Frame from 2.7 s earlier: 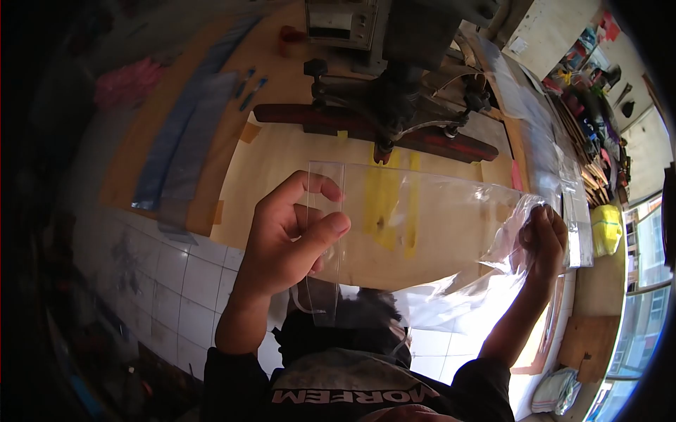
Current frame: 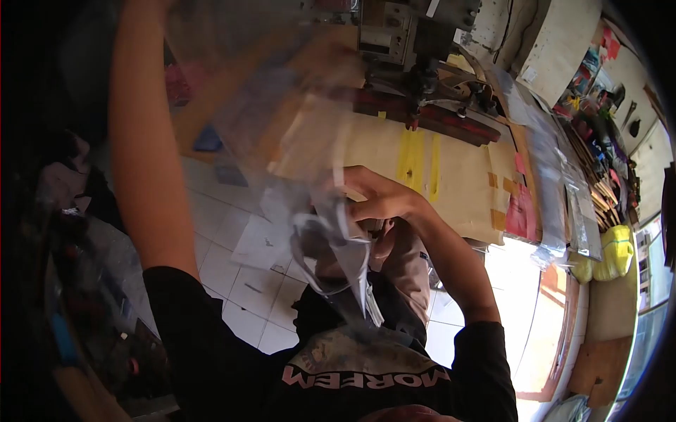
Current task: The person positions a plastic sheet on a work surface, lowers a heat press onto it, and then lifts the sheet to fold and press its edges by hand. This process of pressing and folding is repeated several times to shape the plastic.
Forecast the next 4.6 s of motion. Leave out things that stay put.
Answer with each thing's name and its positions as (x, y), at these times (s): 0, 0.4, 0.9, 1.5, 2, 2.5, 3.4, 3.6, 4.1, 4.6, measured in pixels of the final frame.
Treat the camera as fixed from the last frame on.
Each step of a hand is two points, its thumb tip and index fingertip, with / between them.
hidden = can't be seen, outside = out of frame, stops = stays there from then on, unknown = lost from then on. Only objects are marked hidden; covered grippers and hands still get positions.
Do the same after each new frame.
clear plastic sheet: (280, 158) (212, 217) (191, 217) (310, 253) (265, 224) (323, 175) (485, 166) (475, 164) (462, 163) (443, 180)
right hand: (330, 214)/(314, 202) (313, 181)/(312, 176) (345, 168)/(343, 158) (345, 145)/(345, 128) (299, 76)/(297, 70) (431, 85)/(428, 79) (544, 196)/(546, 195) (534, 176)/(538, 175) (517, 149)/(525, 140) (507, 144)/(501, 140)

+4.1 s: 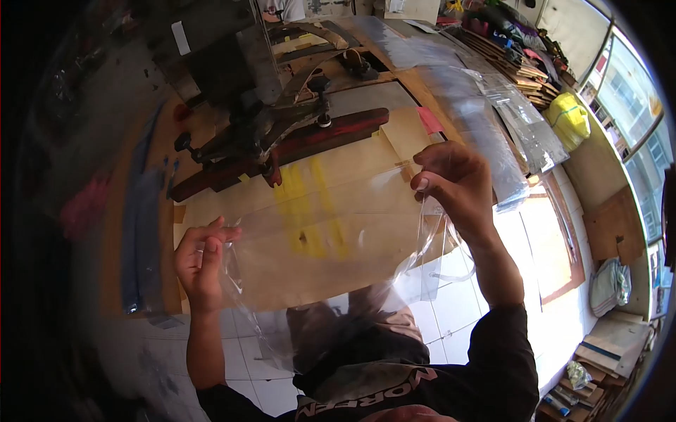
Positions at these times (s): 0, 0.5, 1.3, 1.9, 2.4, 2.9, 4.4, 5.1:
clear plastic sheet: (333, 264) (325, 283) (317, 282) (282, 300) (260, 316) (251, 324) (262, 303) (288, 280)
left hand: (216, 236)/(223, 229) (209, 233)/(218, 239) (213, 256)/(217, 254) (251, 239)/(247, 232) (227, 257)/(221, 248) (229, 261)/(224, 252) (235, 245)/(235, 243) (211, 299)/(194, 280)
right hand: (412, 176)/(420, 144) (391, 179)/(380, 171) (386, 179)/(373, 171) (276, 212)/(271, 206) (288, 271)/(287, 256) (271, 295)/(264, 280) (270, 240)/(270, 210) (375, 150)/(357, 148)

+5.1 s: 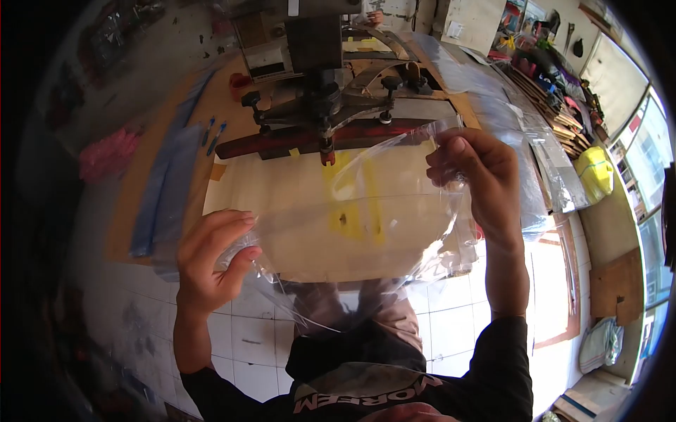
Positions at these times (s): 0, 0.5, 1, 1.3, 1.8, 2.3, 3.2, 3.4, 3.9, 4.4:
clear plastic sheet: (354, 234) (373, 216) (417, 197) (423, 194) (420, 195) (407, 200) (400, 205) (397, 212) (397, 223) (401, 216)
left hand: (256, 245)/(248, 218) (252, 221)/(255, 200) (332, 147)/(339, 141) (337, 137)/(342, 140) (282, 156)/(287, 168) (275, 171)/(284, 176) (266, 186)/(275, 195) (267, 190)/(274, 200) (302, 188)/(305, 192) (303, 191)/(310, 190)
right hand: (455, 138)/(437, 136) (497, 138)/(477, 131) (540, 152)/(527, 143) (539, 154)/(528, 148) (510, 149)/(493, 142) (501, 146)/(484, 138) (498, 143)/(478, 140) (492, 147)/(473, 146) (476, 162)/(459, 163) (482, 164)/(466, 163)

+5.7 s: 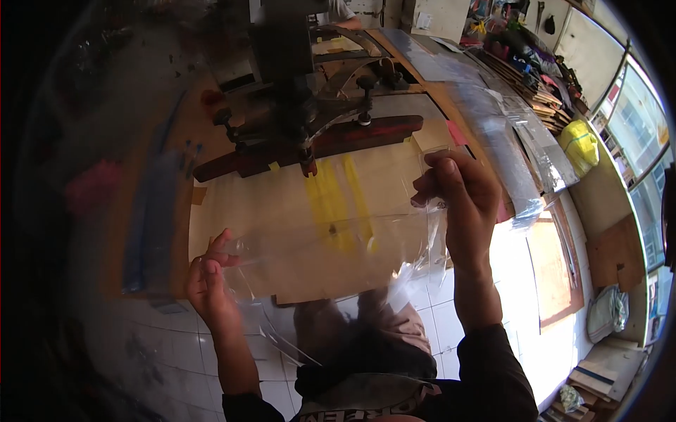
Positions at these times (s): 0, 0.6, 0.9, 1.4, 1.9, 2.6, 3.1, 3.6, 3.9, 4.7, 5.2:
clear plastic sheet: (338, 253) (368, 253) (337, 256) (331, 255) (326, 251) (319, 278) (335, 278) (333, 266) (349, 255) (345, 260) (374, 256)
left hand: (210, 257)/(226, 258) (216, 256)/(232, 257) (221, 232)/(233, 230) (221, 222)/(230, 203) (208, 235)/(221, 222) (206, 254)/(215, 250) (226, 259)/(230, 226) (228, 250)/(233, 235) (240, 225)/(245, 213) (229, 225)/(233, 202) (248, 228)/(259, 216)
right hand: (447, 159)/(428, 158) (466, 170)/(446, 169) (492, 162)/(472, 161) (518, 160)/(509, 150) (519, 163)/(510, 151) (499, 173)/(482, 167) (500, 178)/(486, 172) (504, 176)/(488, 173) (513, 171)/(495, 167) (547, 176)/(531, 166) (554, 178)/(542, 167)

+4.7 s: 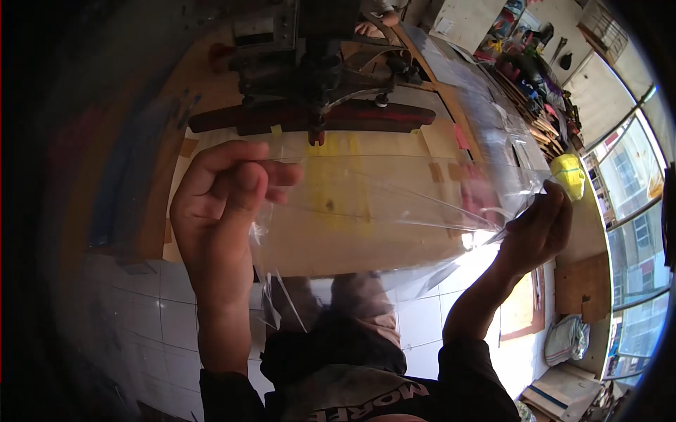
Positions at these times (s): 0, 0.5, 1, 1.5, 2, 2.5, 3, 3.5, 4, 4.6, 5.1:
clear plastic sheet: (375, 232) (393, 235) (380, 237) (378, 243) (376, 247) (372, 247) (372, 243) (424, 223) (400, 239) (376, 264) (361, 258)
left hand: (256, 166)/(261, 142) (282, 174)/(292, 164) (253, 177)/(257, 167) (250, 186)/(255, 184) (258, 185)/(267, 186) (263, 205)/(273, 199) (256, 194)/(270, 202) (268, 192)/(276, 189) (278, 206)/(284, 193) (263, 229)/(272, 225) (244, 228)/(250, 215)
right hand: (560, 191)/(547, 179) (562, 195)/(551, 183) (568, 201)/(551, 189) (551, 199)/(537, 190) (534, 190)/(521, 184) (522, 183)/(509, 179) (519, 191)/(505, 185) (508, 185)/(493, 181) (512, 191)/(503, 185) (532, 202)/(521, 195) (532, 209)/(519, 203)

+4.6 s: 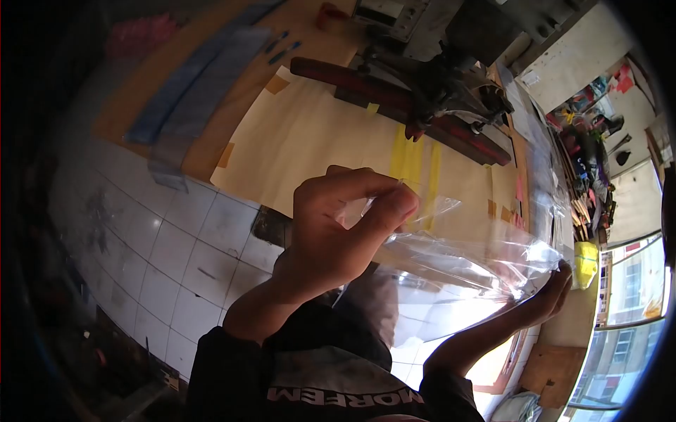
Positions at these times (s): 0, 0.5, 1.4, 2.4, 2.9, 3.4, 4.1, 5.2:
clear plastic sheet: (449, 269) (448, 259) (437, 235) (413, 214) (414, 211) (412, 212) (415, 206) (418, 200)
left hand: (406, 199)/(404, 199) (392, 191)/(391, 180) (406, 99)/(403, 113) (387, 121)/(378, 126) (388, 122)/(383, 120) (385, 129)/(383, 128) (385, 124)/(382, 117) (384, 122)/(382, 116)
right hand: (569, 268)/(562, 259) (569, 272)/(561, 264) (557, 193)/(545, 193) (487, 171)/(487, 169) (487, 170)/(485, 169) (485, 170)/(482, 168) stops

